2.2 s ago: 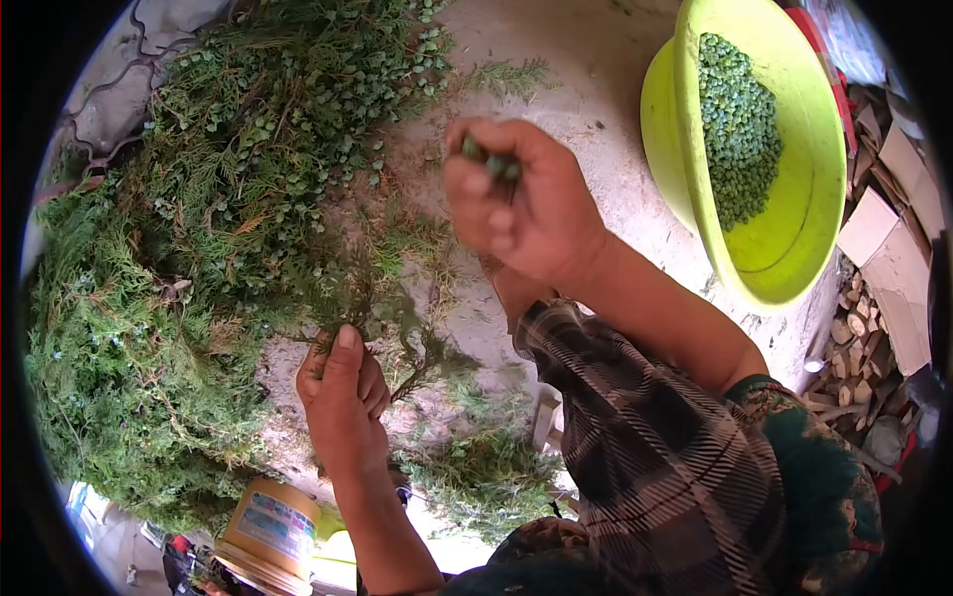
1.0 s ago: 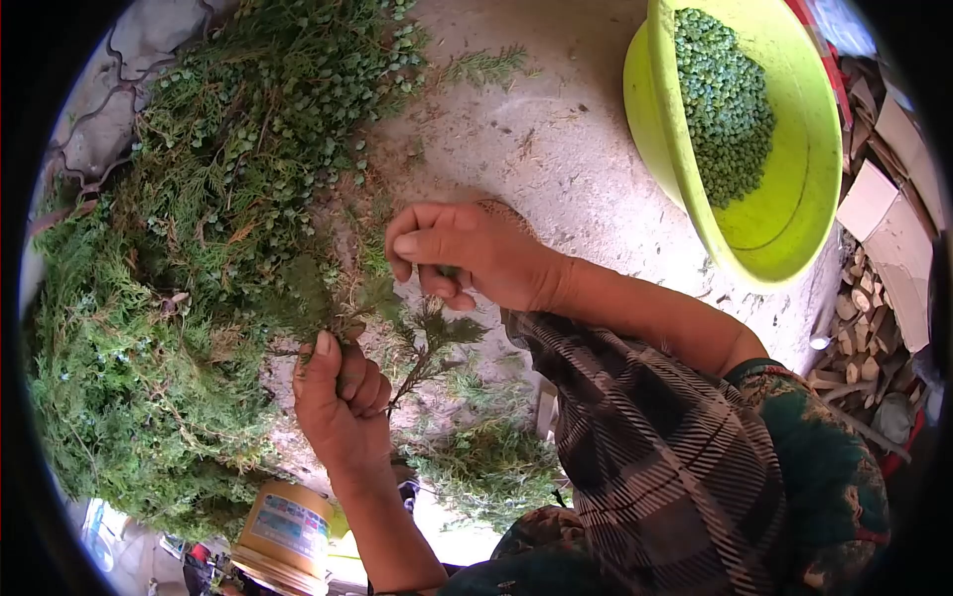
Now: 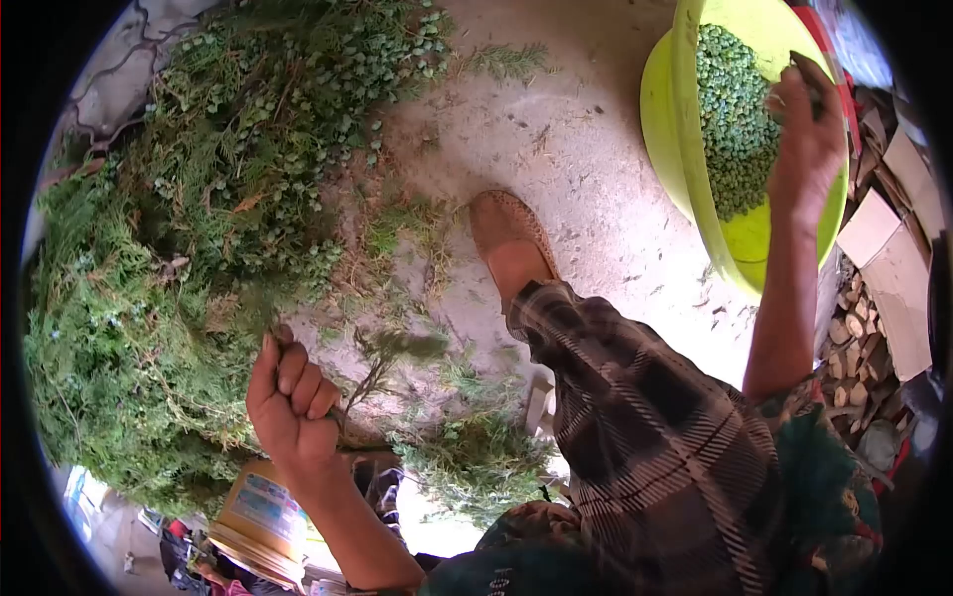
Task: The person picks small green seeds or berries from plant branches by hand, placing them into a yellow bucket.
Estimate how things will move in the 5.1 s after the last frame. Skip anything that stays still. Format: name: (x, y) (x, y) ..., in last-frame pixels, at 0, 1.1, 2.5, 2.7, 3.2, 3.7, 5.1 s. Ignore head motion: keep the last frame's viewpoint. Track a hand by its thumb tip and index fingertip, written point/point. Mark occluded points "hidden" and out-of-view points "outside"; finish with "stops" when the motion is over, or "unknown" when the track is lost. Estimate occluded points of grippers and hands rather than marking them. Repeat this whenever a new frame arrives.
forked cypress sprig: (290, 328) (390, 330) (391, 322) (394, 325) (374, 316) (370, 311) hidden
left hand: (264, 340)/(280, 335) (417, 352)/(412, 333) (401, 333)/(390, 322) (409, 338)/(396, 328) (361, 332)/(351, 343) (363, 322)/(353, 334) (386, 265)/(386, 263)
right hand: (795, 81)/(782, 66) (408, 329)/(394, 307) (423, 305)/(408, 315) (431, 323)/(420, 320) (417, 291)/(407, 306) (410, 319)/(400, 309) (454, 204)/(455, 228)

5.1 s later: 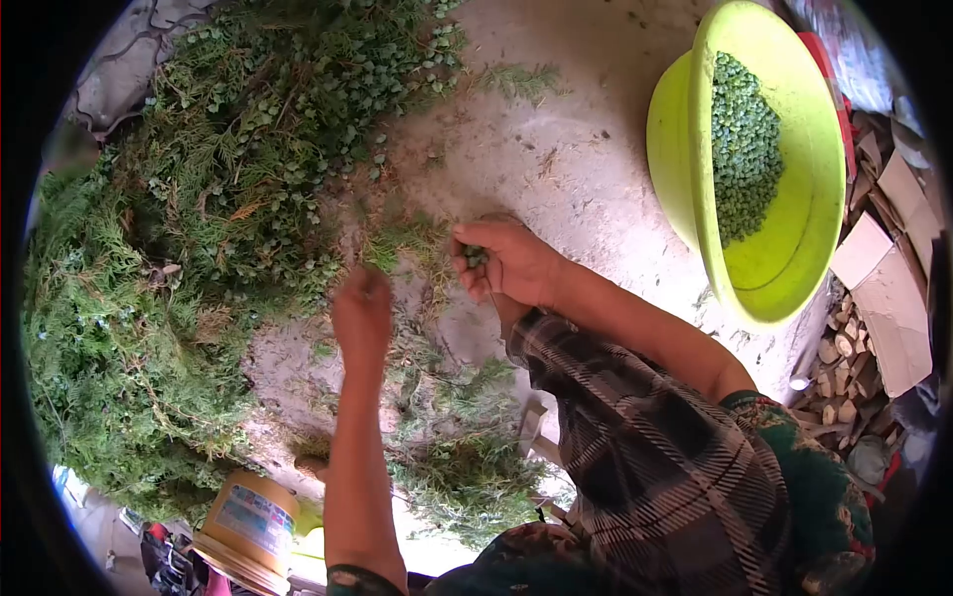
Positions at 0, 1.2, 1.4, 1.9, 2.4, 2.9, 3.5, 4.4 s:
handful of green berries: (475, 256) (484, 249) (488, 250) (471, 241) (454, 232) (463, 222) (482, 221) (442, 233)
clump of loose cypress scraps: (399, 246) (421, 310) (455, 452) (461, 412) stops
left hand: (386, 285)/(385, 282) (456, 358)/(443, 309) (487, 493)/(480, 455) (368, 218)/(365, 206) (364, 188)/(356, 175) (395, 154)/(395, 138) (345, 173)/(312, 155) (412, 237)/(409, 229)
right hand: (461, 226)/(460, 251) (474, 218)/(472, 241) (473, 215)/(477, 242) (422, 234)/(419, 223) (442, 208)/(436, 217) (459, 193)/(448, 203) (474, 189)/(465, 205) (439, 205)/(422, 216)

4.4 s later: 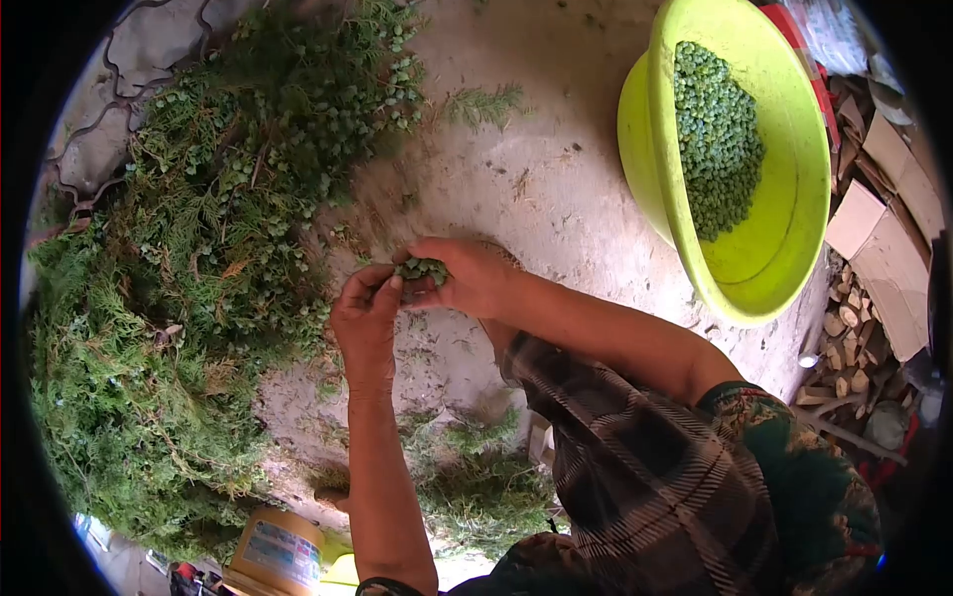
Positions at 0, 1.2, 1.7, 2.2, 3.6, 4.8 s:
handful of green berries: (423, 271) (425, 288) (426, 282) (425, 289) (444, 285) (451, 287)
left hand: (393, 280)/(390, 272) (403, 298)/(397, 273) (406, 294)/(403, 278) (393, 283)/(391, 271) (345, 270)/(336, 260) (321, 214)/(303, 208)
right hand: (416, 245)/(401, 257) (417, 256)/(399, 261) (419, 248)/(401, 259) (415, 261)/(403, 272) (427, 260)/(417, 266) (436, 259)/(425, 276)

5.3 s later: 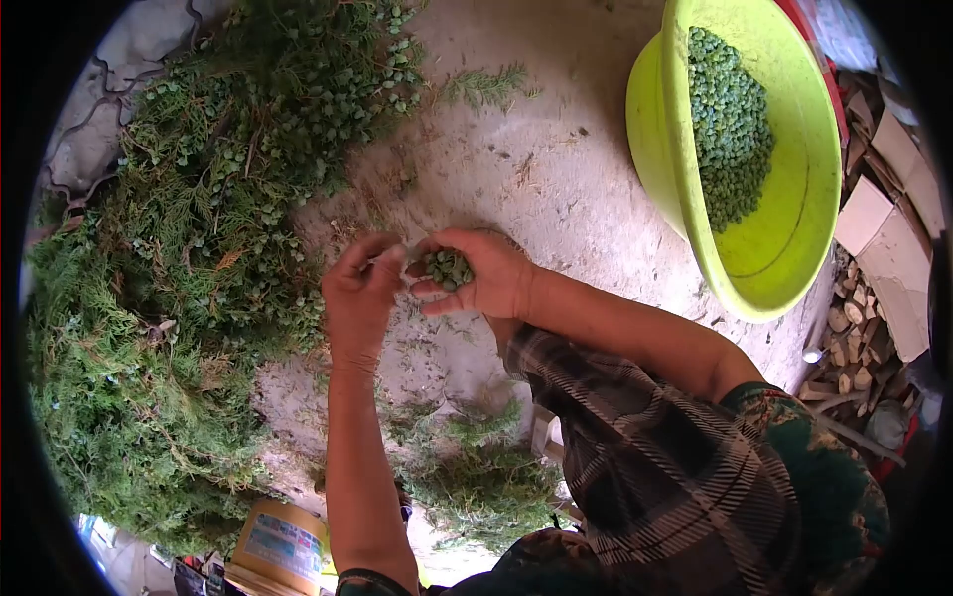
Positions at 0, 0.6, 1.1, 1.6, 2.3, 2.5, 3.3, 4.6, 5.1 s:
handful of green berries: (447, 268) (448, 264) (442, 272) (428, 292) hidden hidden hidden hidden hidden
berry-laden cypress branch: (369, 72) (369, 72) (369, 72) (369, 72) (369, 72) (369, 72) (364, 66) (381, 133) (278, 285)
left hand: (371, 240)/(376, 234) (387, 256)/(378, 241) (311, 261)/(301, 255) (422, 306)/(410, 276) (376, 325)/(373, 313) (376, 322)/(375, 308) (371, 310)/(373, 301) (334, 184)/(335, 179) (229, 315)/(223, 299)
right hand: (436, 237)/(420, 257) (441, 230)/(424, 248) (431, 242)/(417, 260) (414, 255)/(402, 275) (523, 137)/(491, 128) (403, 108)/(409, 81) (459, 80)/(449, 93) (386, 245)/(397, 262) (519, 127)/(533, 115)

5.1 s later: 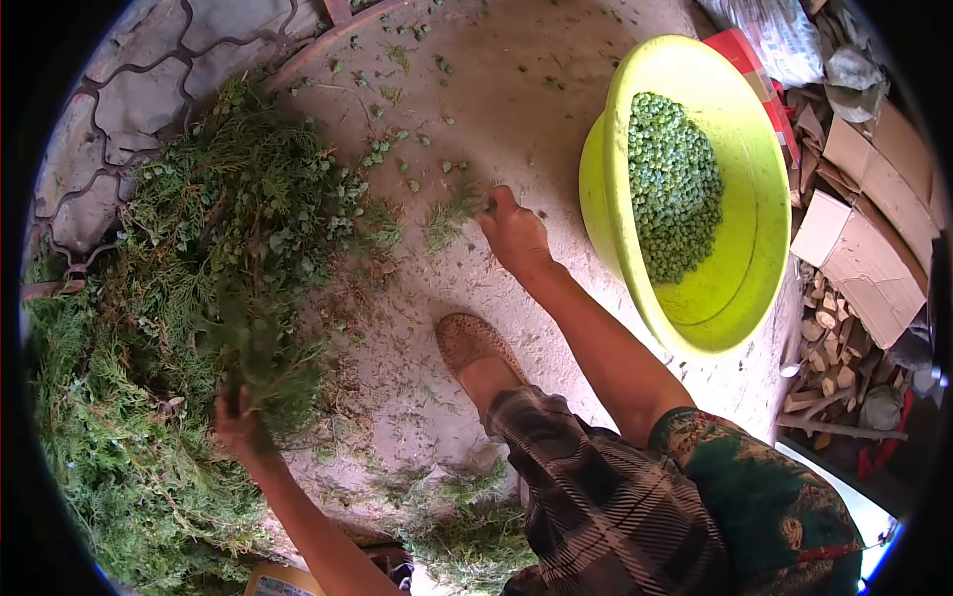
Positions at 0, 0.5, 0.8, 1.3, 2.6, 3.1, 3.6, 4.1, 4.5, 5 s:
berry-laden cypress branch: (276, 365) (318, 359) (317, 356) (325, 358) (326, 361) (319, 355) stops
left hand: (237, 395)/(228, 380) (303, 410)/(299, 405) (310, 410)/(307, 406) (320, 410)/(312, 400) (336, 405)/(326, 393) (327, 417)/(320, 406) (324, 418)/(318, 407) (313, 410)/(298, 391) (301, 298)/(345, 276) (342, 334)/(358, 336)
right hand: (484, 218)/(495, 205) (450, 158)/(466, 148) (439, 180)/(440, 162) (720, 168)/(647, 96) (433, 126)/(431, 124) (423, 126)/(418, 117) (363, 162)/(355, 157) (378, 163)/(373, 161) (333, 344)/(316, 328) (545, 225)/(552, 213)

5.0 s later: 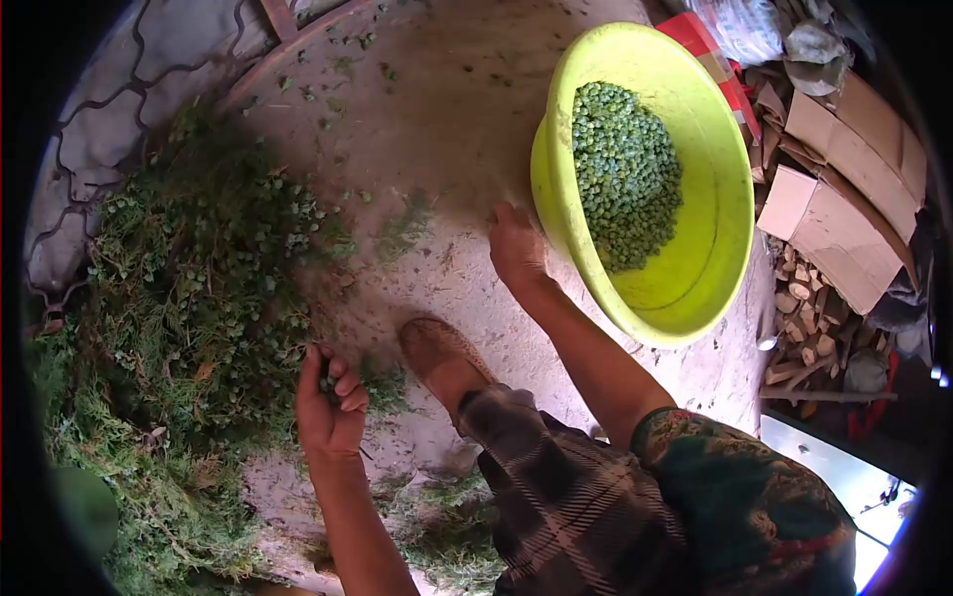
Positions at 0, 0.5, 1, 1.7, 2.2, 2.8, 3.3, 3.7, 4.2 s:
small cypress twig with berries: (335, 241) (335, 241) (335, 241) (332, 242) (312, 303) hidden hidden hidden hidden
few gathered green berries: (331, 384) (332, 392) (336, 387) (338, 361) hidden hidden hidden (330, 369) hidden
left hand: (306, 351)/(321, 351) (311, 358)/(323, 354) (320, 352)/(331, 348) (326, 325)/(333, 320) (322, 317)/(327, 313) (374, 392)/(375, 387) (353, 369)/(351, 376) (308, 345)/(326, 345) (296, 353)/(321, 360)
right hand: (499, 223)/(505, 210) (372, 202)/(377, 194) (339, 200)/(345, 180) (352, 249)/(345, 237) (334, 291)/(331, 302) (361, 292)/(362, 296) (353, 260)/(349, 245) (320, 327)/(316, 341) (336, 244)/(337, 242)

